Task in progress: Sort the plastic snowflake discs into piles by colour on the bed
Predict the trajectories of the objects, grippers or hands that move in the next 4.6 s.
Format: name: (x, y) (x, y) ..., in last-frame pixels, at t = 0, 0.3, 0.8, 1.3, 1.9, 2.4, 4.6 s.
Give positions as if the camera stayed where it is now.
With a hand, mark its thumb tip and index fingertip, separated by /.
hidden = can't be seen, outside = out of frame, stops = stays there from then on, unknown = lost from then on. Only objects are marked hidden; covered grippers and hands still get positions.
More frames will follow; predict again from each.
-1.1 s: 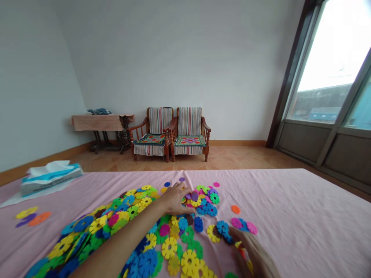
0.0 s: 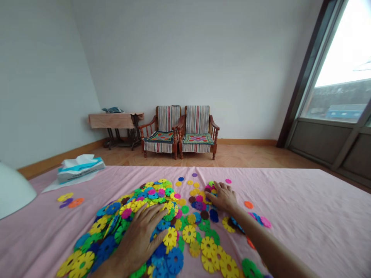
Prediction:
pile of colourful snowflake discs: (148, 228) (147, 228) (148, 229) (148, 227) (149, 227) (147, 232) (141, 234)
left hand: (166, 232)/(170, 212) (166, 232)/(170, 208) (167, 239)/(171, 213) (167, 242)/(170, 211) (165, 239)/(169, 212) outside/(248, 268) outside
right hand: (208, 193)/(214, 183) (185, 216)/(188, 195) (199, 189)/(205, 180) (183, 186)/(184, 183) (188, 196)/(185, 194) (266, 233)/(247, 205) outside

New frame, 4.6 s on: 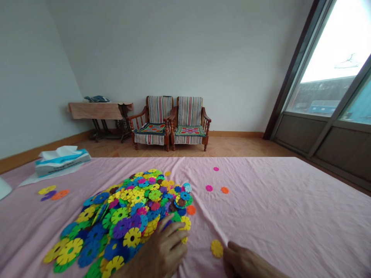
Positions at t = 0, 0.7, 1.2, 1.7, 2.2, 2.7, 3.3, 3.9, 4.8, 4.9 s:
pile of colourful snowflake discs: (128, 220) (123, 217) (123, 216) (125, 215) (125, 218) (129, 221) (129, 223) (134, 224) (132, 227) (132, 227)
small orange snowflake disc: (224, 190) (224, 190) (188, 202) (190, 211) hidden hidden hidden hidden hidden hidden
left hand: (178, 257)/(188, 255) (159, 228)/(172, 222) (157, 233)/(175, 221) (173, 245)/(177, 229) (157, 220)/(165, 201) (158, 227)/(174, 195) (156, 230)/(164, 201) (129, 205)/(132, 200) (141, 217)/(149, 209) (141, 216)/(149, 210)
right hand: (233, 276)/outside (196, 209)/(193, 208) (189, 207)/(186, 193) (202, 174)/(203, 169) (162, 230)/(164, 203) (166, 254)/(164, 219) (175, 243)/(167, 238) (189, 212)/(185, 214) (185, 220)/(182, 224) (185, 219)/(182, 222)

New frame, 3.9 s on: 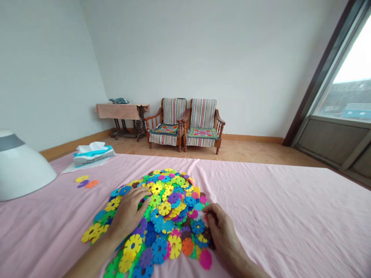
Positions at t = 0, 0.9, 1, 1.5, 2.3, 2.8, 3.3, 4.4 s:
yellow snowflake disc: hidden hidden hidden hidden (181, 212) (181, 210) (182, 208) (211, 192)
left hand: (150, 199)/(152, 195) (161, 211)/(168, 206) (161, 210)/(168, 206) (157, 202)/(159, 202) (147, 196)/(149, 194) stops
right hand: (208, 213)/(203, 215) (203, 220)/(200, 224) (204, 220)/(200, 222) (184, 214)/(179, 210) (191, 204)/(188, 211) (185, 208)/(181, 206) (184, 215)/(183, 206) (213, 193)/(210, 193)

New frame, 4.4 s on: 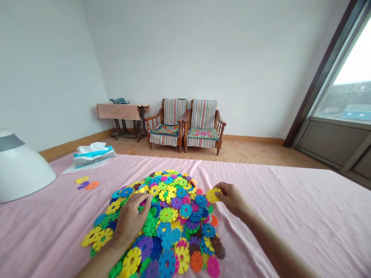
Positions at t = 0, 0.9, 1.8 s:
yellow snowflake disc: (215, 194) (269, 188) hidden
yellow snowflake disc: (211, 197) (225, 201) (248, 187)
right hand: (217, 195)/(213, 195) (267, 182)/(269, 181) (250, 186)/(250, 187)

